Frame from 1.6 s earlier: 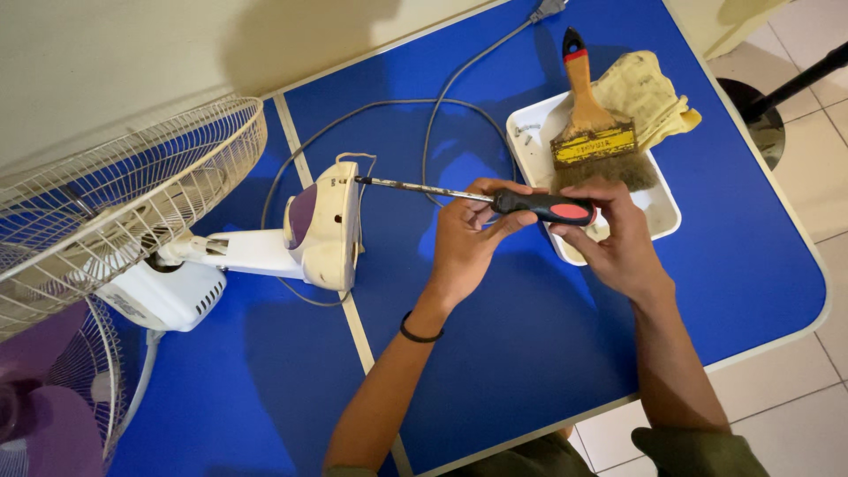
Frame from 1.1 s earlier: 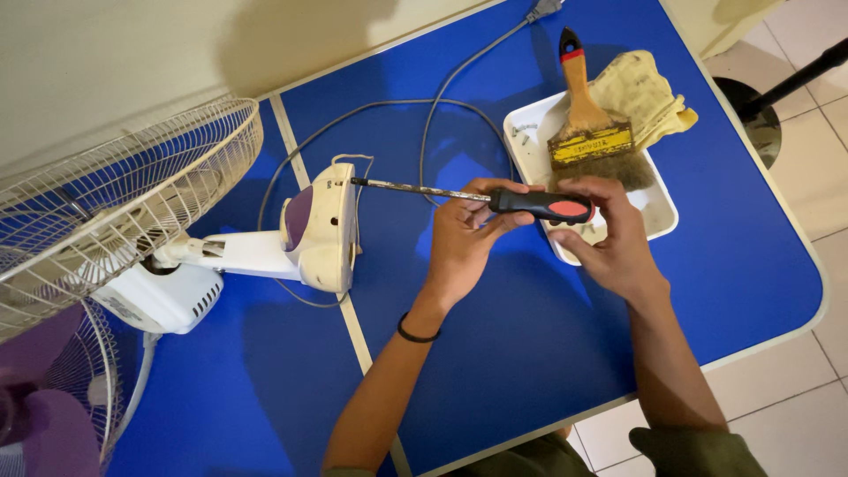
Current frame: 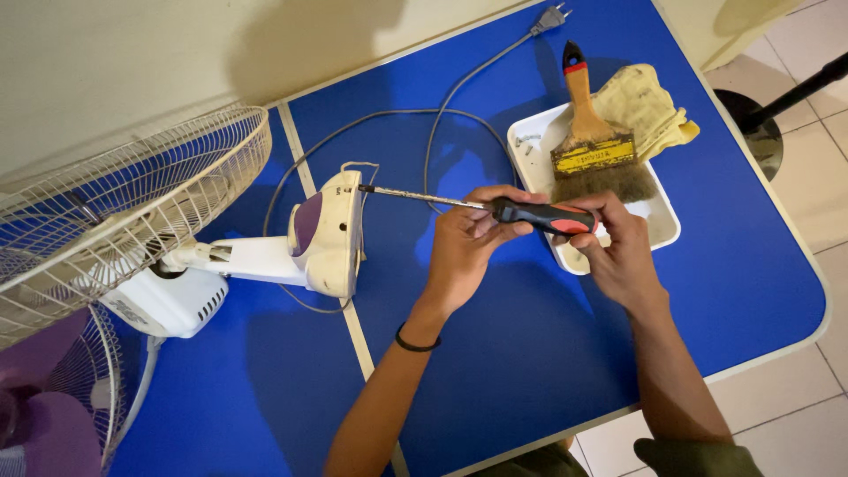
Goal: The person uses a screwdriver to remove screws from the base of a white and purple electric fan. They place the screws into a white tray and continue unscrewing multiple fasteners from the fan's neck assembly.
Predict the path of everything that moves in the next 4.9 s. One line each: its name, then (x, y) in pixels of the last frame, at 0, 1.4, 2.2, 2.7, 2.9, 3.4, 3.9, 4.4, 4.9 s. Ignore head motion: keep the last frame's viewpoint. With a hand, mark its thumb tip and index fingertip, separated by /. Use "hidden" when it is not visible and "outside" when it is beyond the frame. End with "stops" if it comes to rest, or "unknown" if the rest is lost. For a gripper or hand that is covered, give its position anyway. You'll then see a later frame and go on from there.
left hand: (531, 228)/(527, 195) (528, 227)/(523, 196) (533, 226)/(526, 196) (527, 221)/(525, 196) (527, 219)/(524, 192) (495, 314)/(508, 289) (358, 216)/(348, 184) (353, 211)/(358, 180) (352, 217)/(359, 184)

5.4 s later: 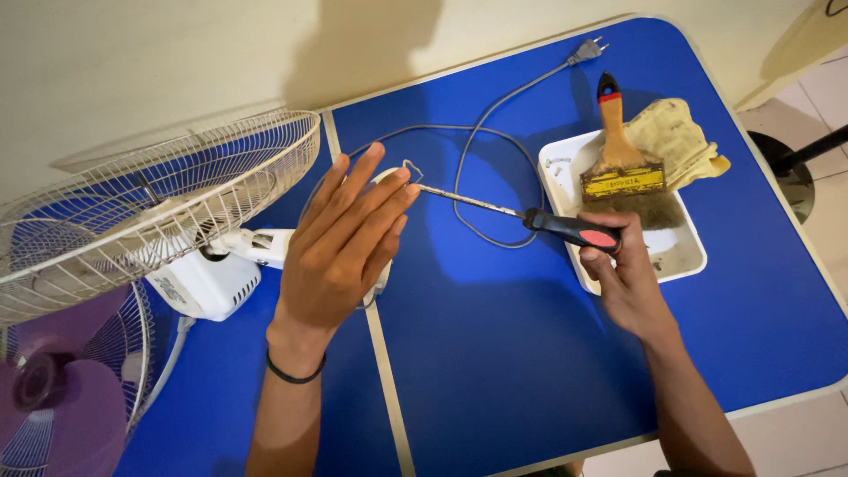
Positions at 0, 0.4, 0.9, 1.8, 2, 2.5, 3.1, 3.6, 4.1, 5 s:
black and red screwdriver: (534, 219) (533, 221) (534, 224) (535, 226) (534, 228) (534, 226) (532, 228) (535, 230) (528, 229) (524, 298)
left hand: (405, 215)/(416, 184) (405, 213)/(415, 190) (449, 199)/(435, 184) (419, 202)/(435, 180) (415, 204)/(432, 186) (409, 203)/(427, 191) (408, 204)/(427, 199) (402, 204)/(427, 201) (407, 204)/(426, 197) (531, 307)/(550, 291)
right hand: (583, 246)/(590, 224) (580, 247)/(590, 222) (573, 254)/(592, 223) (577, 252)/(591, 228) (577, 250)/(588, 227) (573, 248)/(587, 223) (569, 254)/(592, 227) (577, 253)/(590, 230) (563, 259)/(563, 229) (559, 328)/(564, 296)

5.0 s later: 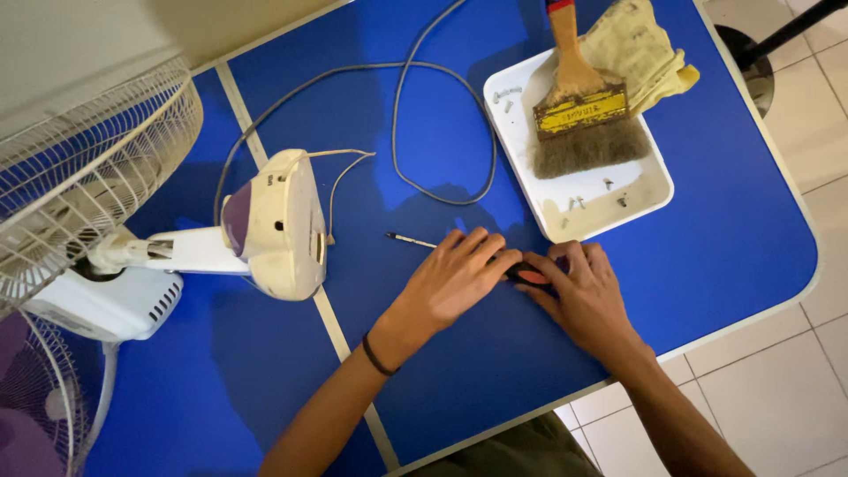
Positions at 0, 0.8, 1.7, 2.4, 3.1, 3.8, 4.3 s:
small metal screw: hidden hidden (464, 222) (395, 223) hidden hidden hidden
left hand: (491, 275)/(510, 254) (528, 256)/(536, 240) (452, 227)/(460, 216) (388, 223)/(400, 215) (338, 224)/(354, 214) (334, 234)/(354, 226) (334, 234)/(356, 223)
right hand: (524, 289)/(527, 255) (577, 222)/(570, 212) (478, 233)/(476, 215) (400, 235)/(393, 216) (338, 212)/(334, 198) (340, 209)/(327, 190) (340, 209)/(326, 182)

